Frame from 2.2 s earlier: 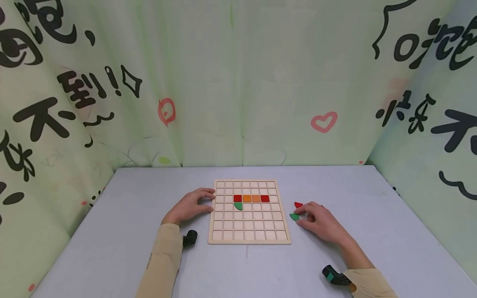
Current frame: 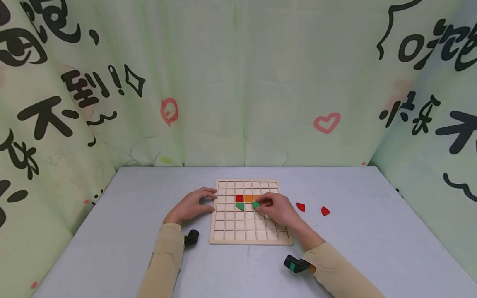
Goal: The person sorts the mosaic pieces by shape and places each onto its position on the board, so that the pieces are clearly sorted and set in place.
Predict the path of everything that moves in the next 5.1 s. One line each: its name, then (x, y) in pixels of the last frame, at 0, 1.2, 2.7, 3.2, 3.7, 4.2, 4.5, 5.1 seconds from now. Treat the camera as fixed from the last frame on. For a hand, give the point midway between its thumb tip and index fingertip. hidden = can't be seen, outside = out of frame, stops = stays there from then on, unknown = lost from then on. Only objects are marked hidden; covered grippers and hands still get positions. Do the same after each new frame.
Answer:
right hand: (263, 204) (256, 206) (258, 204) (268, 199) (280, 194) (306, 197) (320, 200) (329, 208)

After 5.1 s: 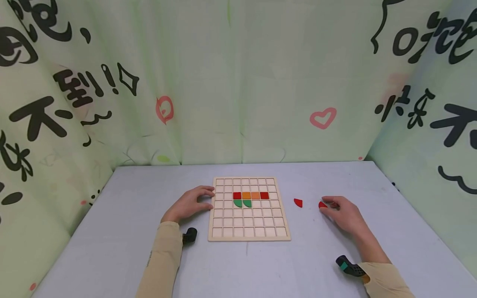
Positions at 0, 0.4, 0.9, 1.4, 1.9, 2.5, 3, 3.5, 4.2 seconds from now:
red quarter-circle mosaic piece: (323, 205) (320, 203) (317, 203) (316, 204) (317, 203) (303, 198) (279, 195) (266, 196) (259, 201)
right hand: (326, 203) (324, 204) (324, 203) (324, 203) (323, 204) (310, 197) (287, 193) (275, 195) (266, 200)

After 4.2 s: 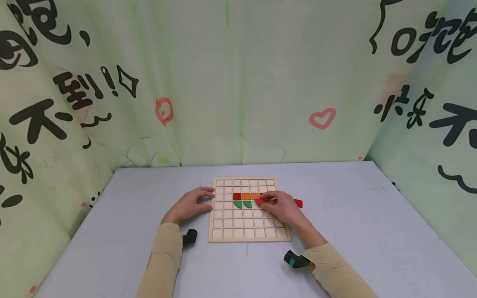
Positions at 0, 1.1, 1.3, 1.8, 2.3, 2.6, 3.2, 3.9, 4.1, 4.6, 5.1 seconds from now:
right hand: (266, 200) (265, 202) (264, 202) (265, 202) (265, 202) (265, 202) (265, 202) (265, 201) (269, 198) (300, 192) (310, 200)

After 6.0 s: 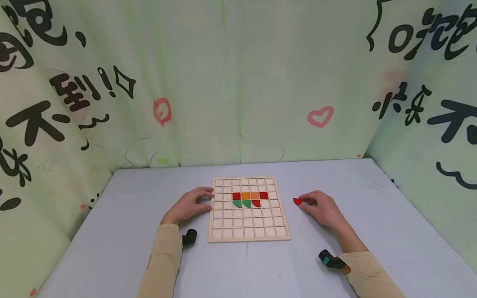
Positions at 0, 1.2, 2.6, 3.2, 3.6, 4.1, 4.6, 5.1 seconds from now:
red quarter-circle mosaic piece: (297, 201) (298, 198) (272, 200) (267, 201) stops
right hand: (305, 201) (304, 197) (278, 199) (275, 200) stops

